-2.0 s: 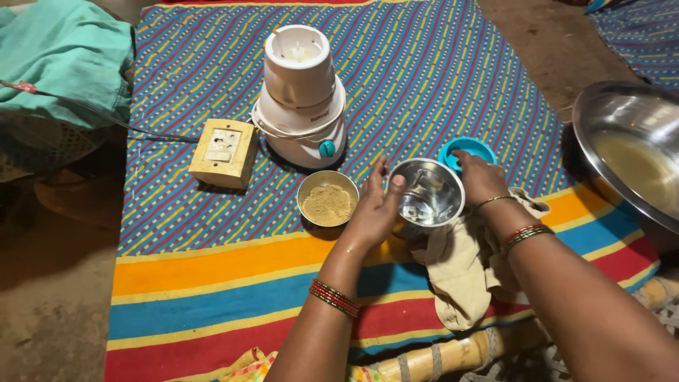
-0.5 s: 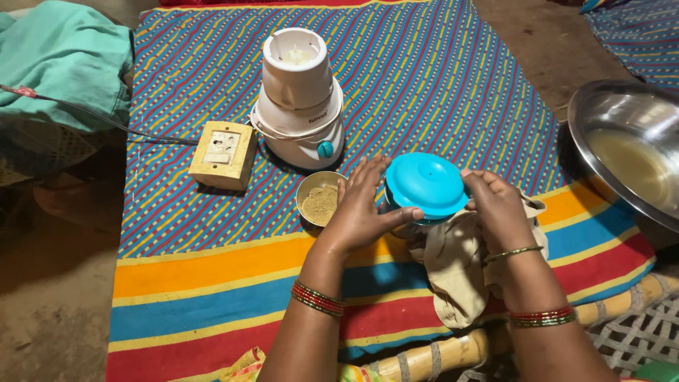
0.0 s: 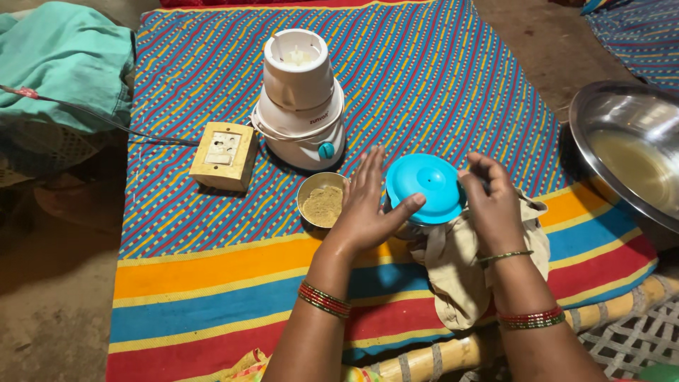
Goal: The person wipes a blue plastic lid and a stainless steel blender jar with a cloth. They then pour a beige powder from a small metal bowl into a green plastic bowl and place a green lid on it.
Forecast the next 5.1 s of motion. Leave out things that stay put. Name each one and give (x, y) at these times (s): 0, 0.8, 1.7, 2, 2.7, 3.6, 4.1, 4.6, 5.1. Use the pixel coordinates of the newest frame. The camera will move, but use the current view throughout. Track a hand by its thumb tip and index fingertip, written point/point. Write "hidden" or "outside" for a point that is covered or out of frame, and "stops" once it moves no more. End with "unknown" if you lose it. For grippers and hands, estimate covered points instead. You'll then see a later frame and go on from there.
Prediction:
blue plastic lid: (425, 188) (417, 190) (419, 189) (424, 187) (416, 175) (382, 70) (384, 83) (389, 86) (392, 86)
stainless steel blender jar: (422, 226) hidden hidden (419, 226) (409, 213) (376, 102) (377, 113) (380, 116) (383, 119)
left hand: (423, 201)/(378, 145) (412, 190)/(407, 158) (414, 189)/(406, 160) (386, 173)/(383, 151) (357, 164)/(375, 145) (362, 174)/(377, 163) (363, 172)/(381, 164) (365, 174)/(380, 165) (379, 172)/(389, 166)
right hand: (463, 174)/(470, 158) (415, 171)/(414, 152) (419, 173)/(417, 152) (430, 192)/(466, 163) (394, 217)/(447, 169) (367, 107)/(413, 62) (369, 118)/(417, 78) (376, 121)/(422, 80) (474, 207)/(492, 171)

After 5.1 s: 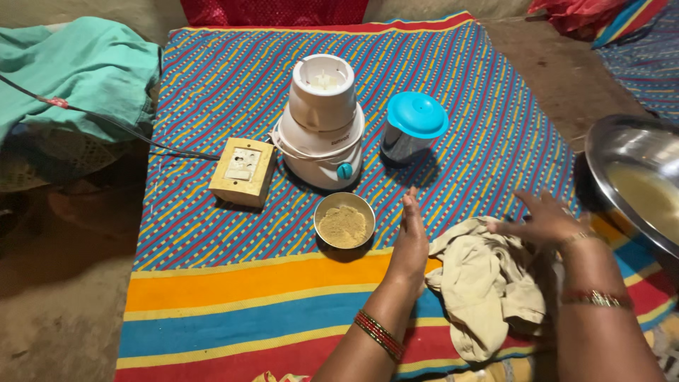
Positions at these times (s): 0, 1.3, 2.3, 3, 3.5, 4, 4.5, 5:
beige cloth: (487, 283) (475, 302) (446, 258) (443, 264) (506, 334) (483, 316) (479, 335) (479, 335)
green plastic bowl: hidden hidden outside (541, 255) (488, 215) (500, 209) (500, 209) (491, 199)
green plastic lid: hidden hidden outside (559, 236) (495, 192) (486, 173) (401, 262) (398, 262)
left hand: (407, 197)/(412, 189) (451, 235)/(454, 257) (411, 200)/(423, 212) (419, 207)/(430, 221) (513, 292)/(502, 308) (468, 258)/(478, 255) (363, 199)/(342, 179) (324, 210)/(307, 200)
right hand: (493, 232)/(509, 196) (660, 368)/(661, 343) outside (603, 240)/(610, 225) (525, 200)/(533, 192) (516, 165)/(519, 170) (420, 239)/(426, 233) (506, 201)/(512, 201)

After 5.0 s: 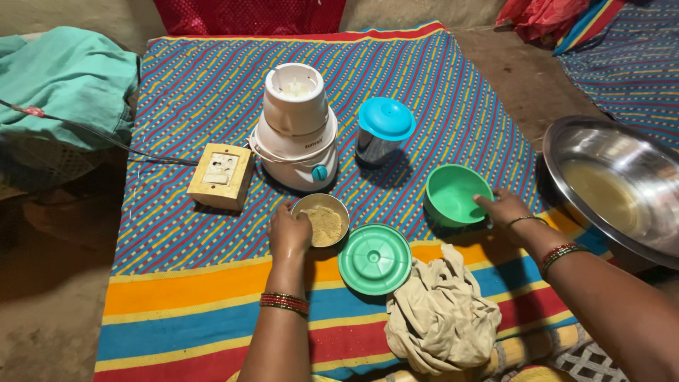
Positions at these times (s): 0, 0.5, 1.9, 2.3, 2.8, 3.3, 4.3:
small metal bowl: (320, 220) (323, 220) (366, 186) (372, 180) (371, 178) (372, 180) (391, 182)
green plastic bowl: (458, 196) (401, 194) (408, 197) (408, 197) (395, 206) (395, 206) (392, 215)
green plastic lid: (375, 259) (375, 259) (365, 262) (366, 279) stops
left hand: (302, 210)/(286, 200) (301, 217)/(295, 206) (343, 197)/(332, 181) (348, 192)/(335, 175) (347, 191)/(333, 176) (350, 191)/(337, 175) (369, 193)/(360, 168)
right hand: (475, 199)/(481, 200) (422, 198)/(418, 199) (364, 320)/(349, 302) (371, 241)/(368, 234) (380, 246)/(380, 235) (392, 228)/(393, 216) (405, 181)/(401, 184)

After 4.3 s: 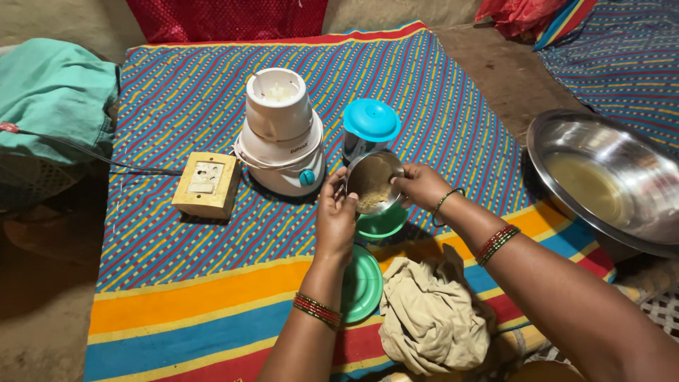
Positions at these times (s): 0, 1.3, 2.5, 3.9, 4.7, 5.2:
left hand: (356, 194)/(345, 169) (330, 184)/(346, 177) (326, 186)/(344, 177) (324, 186)/(342, 178) stops
right hand: (393, 180)/(389, 183) (407, 187)/(403, 163) (411, 190)/(400, 160) (410, 193)/(400, 160) (414, 198)/(401, 157) (415, 193)/(405, 154)

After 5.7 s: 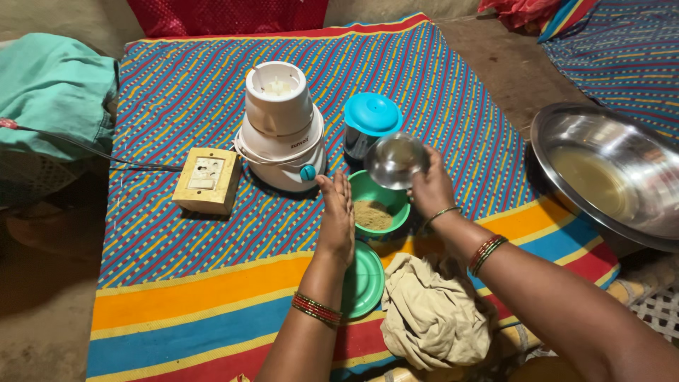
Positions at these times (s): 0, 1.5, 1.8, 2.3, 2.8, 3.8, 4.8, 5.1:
small metal bowl: (396, 161) (431, 178) stops
green plastic lid: (356, 279) (356, 279) (356, 279) (356, 279) (352, 277) (350, 238) (370, 169) (378, 158)
left hand: (317, 181)/(341, 170) (313, 181)/(337, 173) (308, 183)/(335, 172) (298, 182)/(331, 168) (294, 180)/(328, 167) (282, 171)/(314, 150) (350, 182)/(343, 166) (366, 186)/(361, 173)
right hand: (416, 172)/(423, 151) (445, 185)/(444, 190) (449, 168)/(463, 155) (361, 276)/(349, 266) (360, 324)/(355, 316) (354, 223)/(348, 215) (389, 169)/(400, 139) (389, 168)/(413, 127)

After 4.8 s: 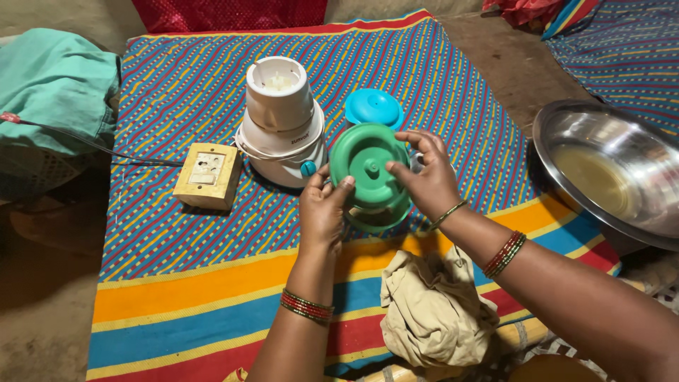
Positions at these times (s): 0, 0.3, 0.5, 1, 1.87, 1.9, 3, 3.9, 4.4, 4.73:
green plastic lid: (370, 166) (379, 155) (396, 156) (380, 147) (373, 187) (373, 187) (375, 196) stops
left hand: (350, 179)/(343, 163) (366, 183)/(361, 170) (375, 205)/(378, 192) (359, 175)/(361, 164) (345, 196)/(335, 183) (346, 197)/(335, 184) (348, 205)/(336, 189) (359, 203)/(333, 192) (361, 205)/(343, 195) (360, 205)/(344, 195)
right hand: (389, 166)/(400, 136) (389, 165)/(413, 123) (401, 160)/(420, 125) (412, 146)/(415, 132) (409, 180)/(407, 176) (410, 181)/(408, 178) (410, 195)/(408, 190) (367, 236)/(367, 192) (369, 233)/(367, 197) (367, 231)/(366, 197)

